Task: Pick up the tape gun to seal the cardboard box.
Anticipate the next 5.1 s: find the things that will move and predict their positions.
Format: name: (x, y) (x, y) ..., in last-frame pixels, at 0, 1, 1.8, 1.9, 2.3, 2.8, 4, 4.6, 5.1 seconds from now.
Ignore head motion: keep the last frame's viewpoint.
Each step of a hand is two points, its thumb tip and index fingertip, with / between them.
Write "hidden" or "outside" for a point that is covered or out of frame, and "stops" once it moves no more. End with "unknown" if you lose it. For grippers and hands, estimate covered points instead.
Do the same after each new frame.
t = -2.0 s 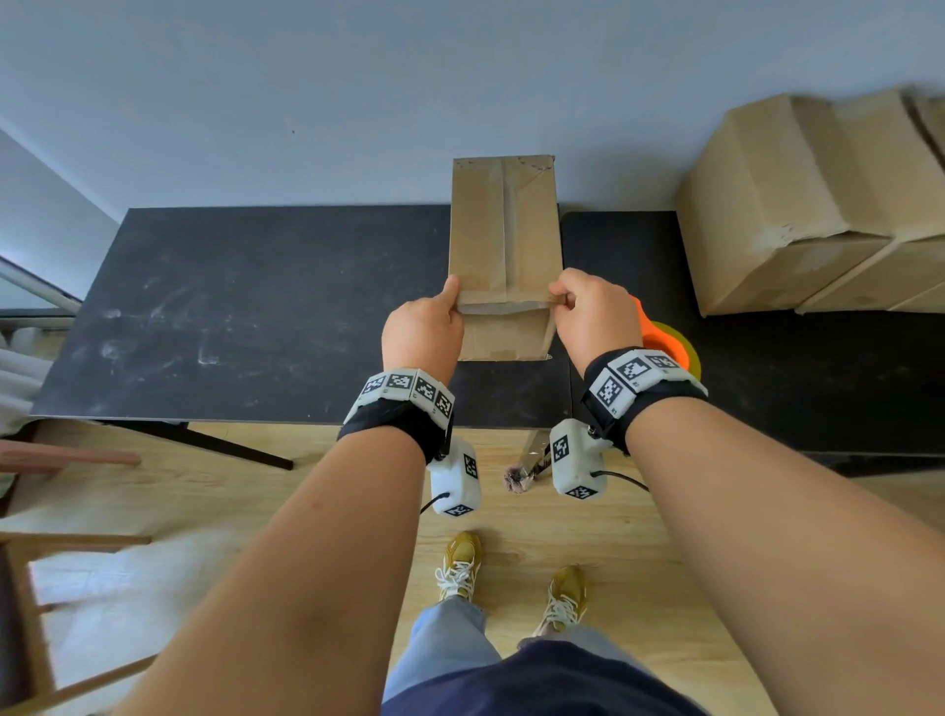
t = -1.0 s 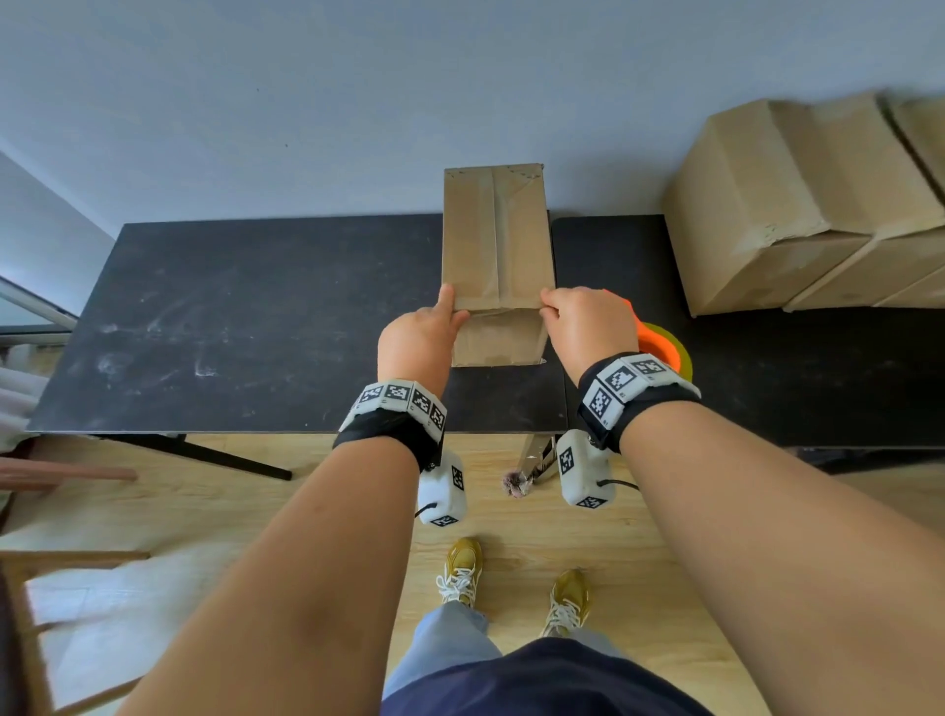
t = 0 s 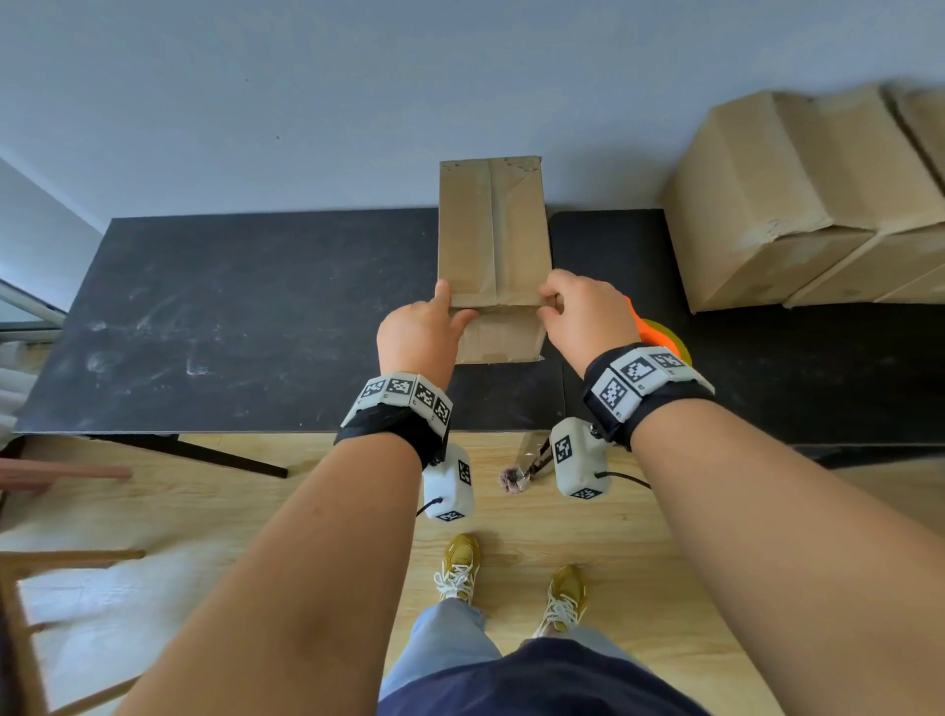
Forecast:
taped brown cardboard box: (493, 258) (457, 290) (452, 299) (451, 300) (452, 302) (453, 314) (460, 306) (443, 297) (449, 295)
left hand: (467, 304)/(438, 276) (466, 288)/(472, 267) (466, 295)/(464, 262) (464, 293)/(464, 263) (464, 291)/(464, 261) (467, 277)/(460, 240) (468, 282)/(448, 241) (422, 273)/(377, 293) (422, 289)/(397, 287)
right hand: (544, 302)/(544, 293) (540, 289)/(529, 265) (510, 305)/(495, 305) (512, 304)/(495, 304) (505, 309)/(498, 306) (525, 306)/(547, 282) (527, 269)/(545, 280) (483, 293)/(501, 305) (489, 296)/(493, 274)

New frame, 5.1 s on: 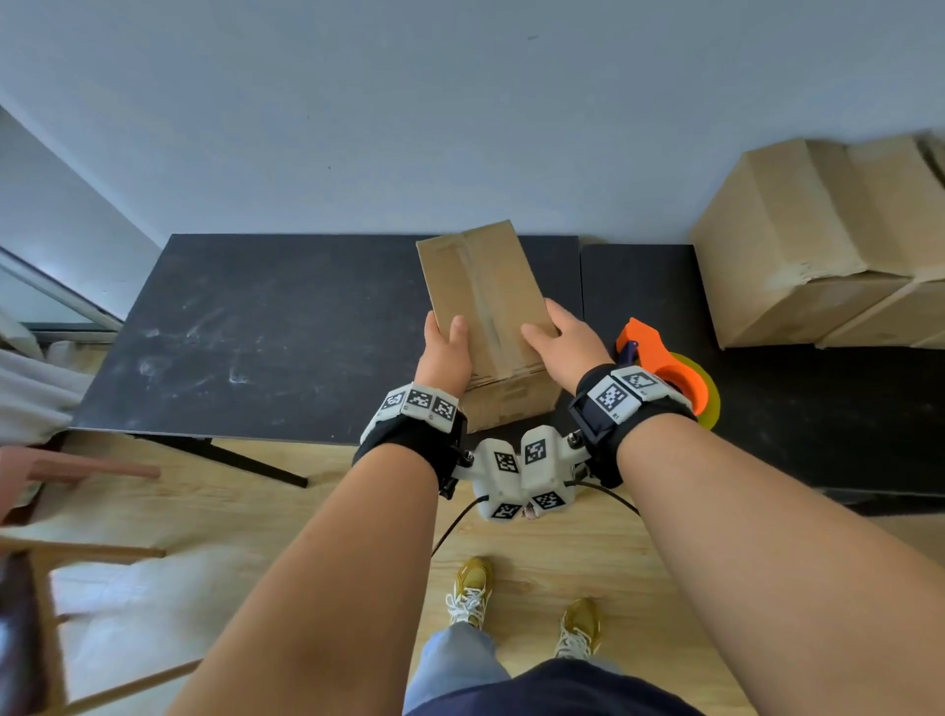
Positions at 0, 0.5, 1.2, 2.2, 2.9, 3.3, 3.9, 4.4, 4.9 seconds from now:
orange and purple tape gun: (670, 372) (670, 372) (670, 372) (671, 378) (672, 375) (676, 363) (715, 344) (738, 372) (746, 385)
left hand: (460, 314)/(434, 311) (489, 318)/(447, 324) (450, 319)/(477, 273) (552, 351)/(507, 301) (553, 342)/(535, 293) (554, 342)/(534, 293) (600, 277)/(604, 305) (629, 263)/(631, 302) (601, 300)/(589, 301)
right hand: (524, 324)/(528, 303) (514, 333)/(525, 304) (540, 307)/(559, 305) (640, 351)/(631, 343) (606, 405)/(642, 410) (634, 377)/(653, 394) (693, 317)/(692, 338) (727, 344)/(697, 359) (730, 350)/(704, 370)

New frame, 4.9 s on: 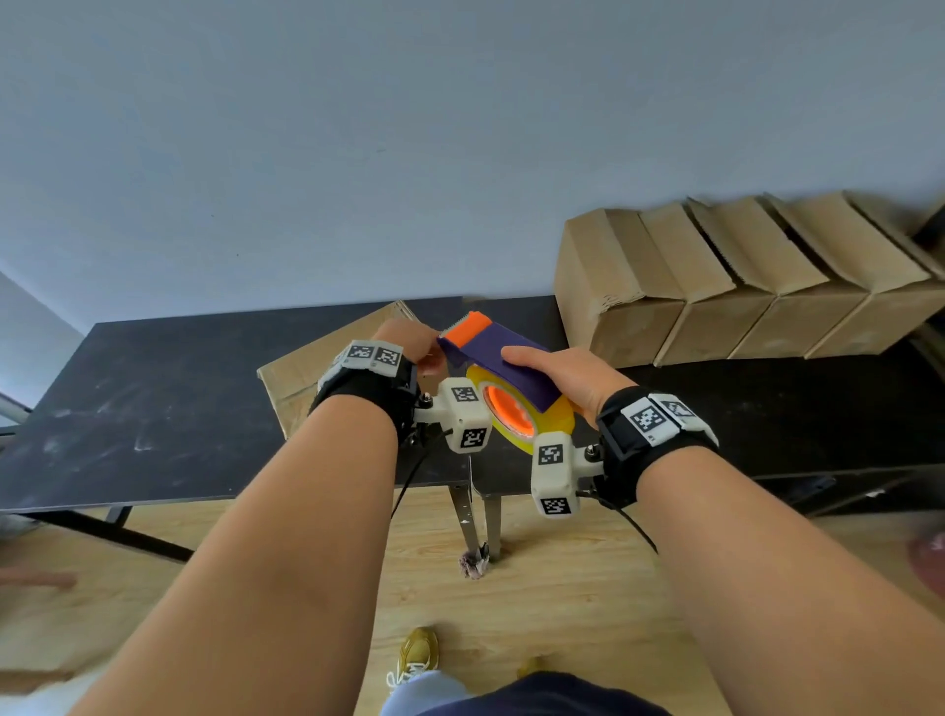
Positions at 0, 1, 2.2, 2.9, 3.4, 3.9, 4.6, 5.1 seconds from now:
taped brown cardboard box: (347, 372) (389, 375) (357, 376) (359, 369) stops
orange and purple tape gun: (508, 378) (432, 334) (415, 333) (465, 381) (469, 394) (482, 404) (468, 403) (465, 398)
left hand: (436, 335)/(435, 339) (388, 287)/(374, 261) (394, 315)/(404, 296) (412, 324)/(399, 299) (411, 323)/(397, 295) (433, 332)/(412, 306) (432, 333)/(410, 307) (454, 355)/(409, 306)
right hand: (495, 353)/(509, 379) (442, 306)/(465, 328) (430, 312)/(450, 334) (470, 355)/(498, 374) (469, 373)/(498, 398) (485, 386)/(505, 410) (468, 383)/(494, 400) (467, 375)/(487, 394)

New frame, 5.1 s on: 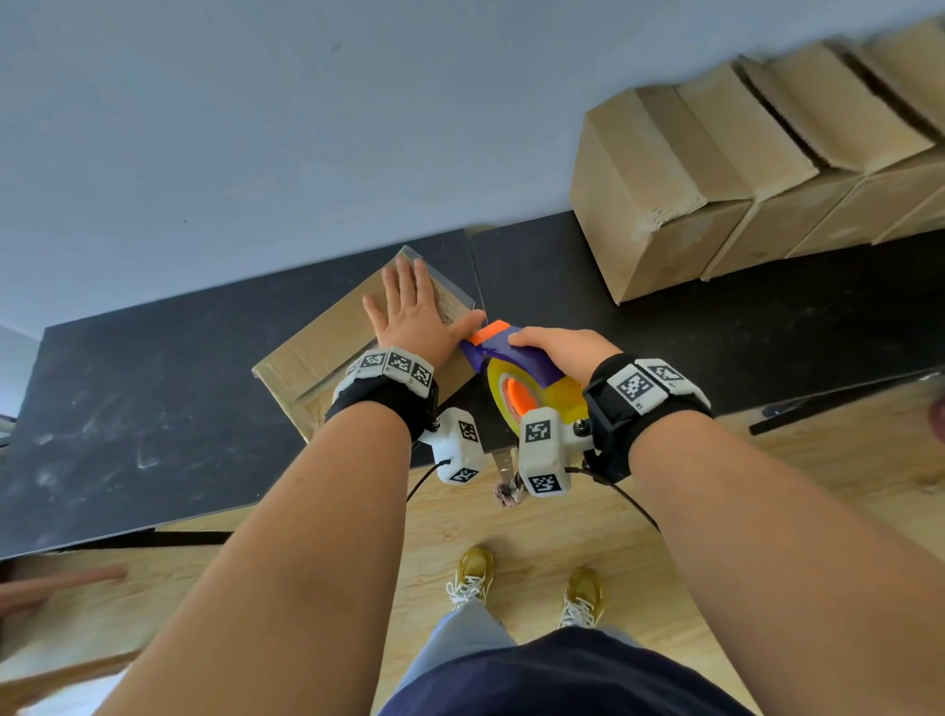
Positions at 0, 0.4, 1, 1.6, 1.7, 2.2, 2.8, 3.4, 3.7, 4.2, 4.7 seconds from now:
taped brown cardboard box: (366, 343) (371, 346) (370, 345) (386, 348) (392, 353) (421, 372) (425, 362) (429, 366) (432, 371) (428, 366) (378, 341)
orange and purple tape gun: (521, 376) (555, 384) (580, 354) (595, 344) stops
left hand: (484, 313)/(416, 259) (484, 312)/(417, 259) (481, 314)/(418, 258) (393, 287)/(395, 274) (385, 290)/(381, 274) (360, 314)/(357, 302) (358, 292)/(348, 294) (362, 296)/(389, 275) (398, 291)/(398, 282) (371, 281)/(341, 267) (341, 316)/(327, 280)
right hand: (507, 338)/(530, 353) (539, 352)/(571, 371) (538, 384)/(566, 353) (471, 302)/(476, 315) (461, 302)/(464, 315) (441, 274)/(452, 262) (442, 278)/(454, 254) (436, 271)/(431, 267) (436, 278)/(430, 276) (423, 293)/(477, 280) (394, 306)/(412, 315)

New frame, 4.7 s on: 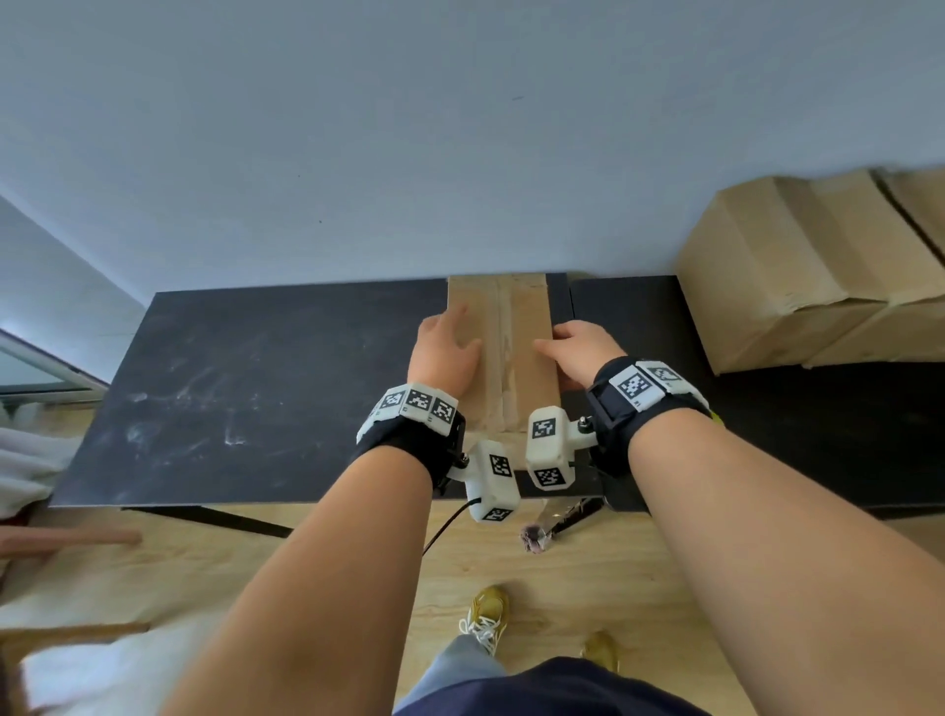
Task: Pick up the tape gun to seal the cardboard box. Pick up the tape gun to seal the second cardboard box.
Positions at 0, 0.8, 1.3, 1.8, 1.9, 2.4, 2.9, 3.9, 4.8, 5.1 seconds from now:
taped brown cardboard box: (502, 369) (500, 367) (500, 365) (493, 354) (492, 355) (492, 351) (456, 331) (398, 288) (398, 296) (398, 296)
orange and purple tape gun: (712, 416) (712, 416) (712, 416) (712, 416) (712, 416) (712, 416) (712, 416) (712, 416) (720, 408) (746, 406)
left hand: (473, 339)/(463, 303) (506, 353)/(506, 320) (512, 366)/(506, 338) (484, 363)/(487, 347) (487, 364)/(490, 347) (497, 367)/(503, 341) (457, 338)/(450, 317) (392, 288)/(401, 265) (591, 379)/(602, 358) (591, 411)/(596, 396)
right hand: (529, 340)/(537, 350) (543, 339)/(541, 374) (543, 342)/(554, 368) (539, 334)/(542, 369) (544, 339)/(546, 371) (543, 332)/(551, 365) (503, 343)/(480, 333) (442, 294)/(445, 288) (660, 417)/(675, 441) (617, 449)/(654, 450)

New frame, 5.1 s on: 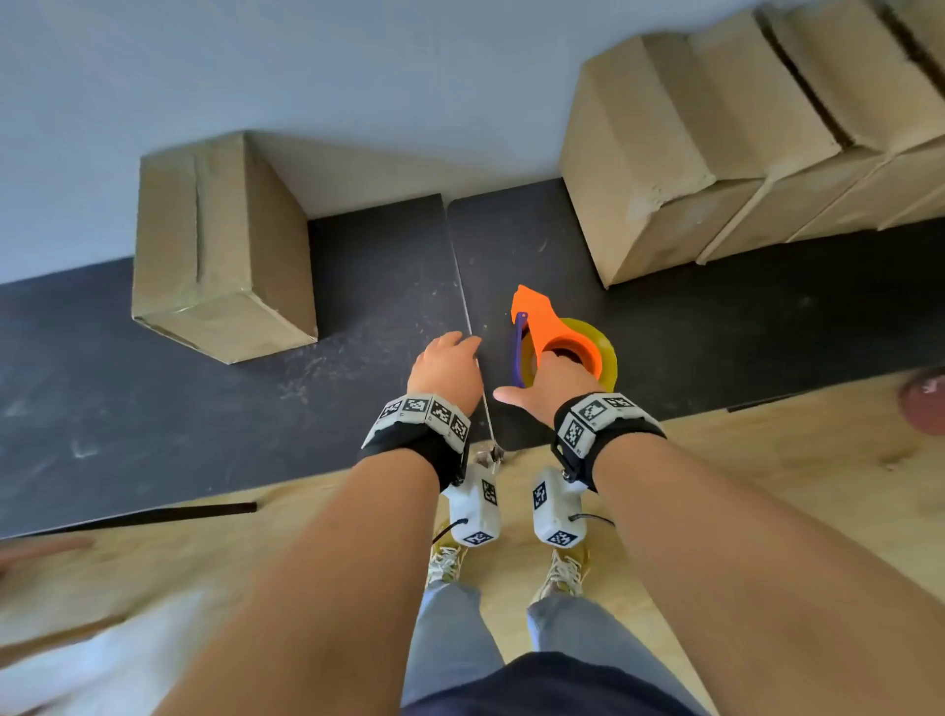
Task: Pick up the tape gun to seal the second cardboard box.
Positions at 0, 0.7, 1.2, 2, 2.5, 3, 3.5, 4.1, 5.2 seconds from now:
orange and purple tape gun: (561, 344) (605, 343) (749, 299) (745, 269) (756, 239) (730, 234) (723, 226) (715, 243) (613, 186)
brown cardboard box with loose flaps: (654, 159) (654, 159) (652, 157) (588, 199) (581, 241) stops
left hand: (464, 354)/(474, 334) (517, 302)/(528, 272) (669, 222)/(679, 162) (630, 257)/(657, 200) (685, 168)/(682, 201) (680, 166)/(689, 181) (662, 112)/(660, 138) (600, 101)/(592, 127) (503, 102)/(507, 114)
right hand: (495, 390)/(539, 383) (608, 324)/(614, 354) (788, 252)/(793, 298) (801, 226)/(796, 263) (854, 196)/(830, 239) (843, 193)/(799, 232) (839, 184)/(798, 221) (797, 200)/(783, 233) (612, 94)/(634, 123)

